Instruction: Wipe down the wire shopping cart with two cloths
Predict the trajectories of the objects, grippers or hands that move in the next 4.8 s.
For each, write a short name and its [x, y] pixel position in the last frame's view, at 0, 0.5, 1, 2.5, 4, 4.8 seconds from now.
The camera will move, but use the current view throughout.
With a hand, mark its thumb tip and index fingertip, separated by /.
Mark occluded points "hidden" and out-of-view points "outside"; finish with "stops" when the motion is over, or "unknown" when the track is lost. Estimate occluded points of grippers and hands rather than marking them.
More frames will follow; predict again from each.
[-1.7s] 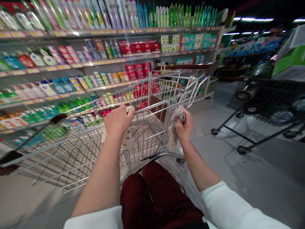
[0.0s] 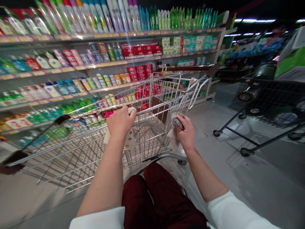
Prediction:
light grey cloth: [174, 130] [164, 136] [193, 115] [175, 141] [155, 132] [153, 133]
right hand: [177, 126]/[174, 118] [167, 140]/[159, 134] [199, 109]/[199, 101] [178, 133]/[179, 126] [159, 137]/[152, 130] [154, 128]/[148, 120]

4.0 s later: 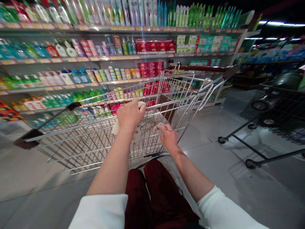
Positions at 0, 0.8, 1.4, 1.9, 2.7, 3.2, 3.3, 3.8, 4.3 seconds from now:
cream polka-dot cloth: [135, 130] [136, 131] [136, 131] [136, 131] [136, 132] [122, 132] [114, 134] [100, 141] [102, 142]
light grey cloth: [160, 130] [159, 130] [159, 139] [150, 136] [145, 140] [146, 140] [145, 140] [148, 143] [147, 140]
left hand: [143, 105]/[137, 107] [143, 105]/[138, 107] [143, 105]/[138, 107] [142, 106]/[138, 107] [143, 105]/[138, 107] [123, 110]/[119, 111] [116, 112]/[111, 113] [99, 117]/[94, 119] [99, 117]/[95, 119]
right hand: [164, 135]/[158, 127] [160, 125]/[155, 117] [160, 134]/[153, 125] [153, 143]/[146, 135] [147, 143]/[141, 138] [149, 145]/[142, 139] [149, 145]/[142, 139] [151, 145]/[144, 140] [148, 128]/[144, 122]

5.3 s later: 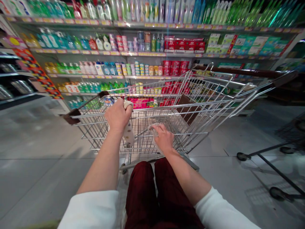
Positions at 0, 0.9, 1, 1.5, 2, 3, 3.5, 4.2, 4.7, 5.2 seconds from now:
cream polka-dot cloth: [128, 128] [127, 128] [127, 128] [128, 129] [128, 129] [127, 129] [139, 126] [149, 110] [159, 122] [164, 124]
light grey cloth: [155, 132] [148, 140] [153, 145] [148, 134] [142, 137] [163, 120] [175, 118] [187, 118] stops
left hand: [128, 105]/[123, 106] [128, 105]/[124, 106] [128, 105]/[124, 106] [128, 105]/[124, 107] [128, 105]/[124, 106] [128, 105]/[124, 107] [140, 104]/[137, 106] [156, 115]/[154, 107] [169, 132]/[168, 123] [173, 135]/[173, 126]
right hand: [157, 136]/[151, 128] [152, 142]/[144, 135] [152, 141]/[144, 135] [148, 130]/[142, 120] [145, 143]/[139, 134] [151, 101]/[157, 103] [164, 102]/[168, 105] [178, 100]/[180, 102] [181, 100]/[181, 103] [181, 99]/[182, 102]

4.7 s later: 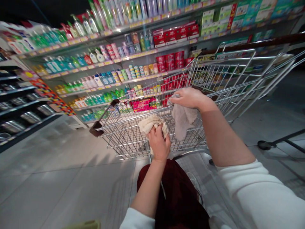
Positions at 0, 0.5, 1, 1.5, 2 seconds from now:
cream polka-dot cloth: [153, 126] [158, 128] [158, 131] [159, 136] [157, 136]
left hand: [165, 135]/[162, 126] [169, 137]/[167, 128] [168, 135]/[165, 126] [164, 139]/[163, 135] [160, 144]/[163, 139]

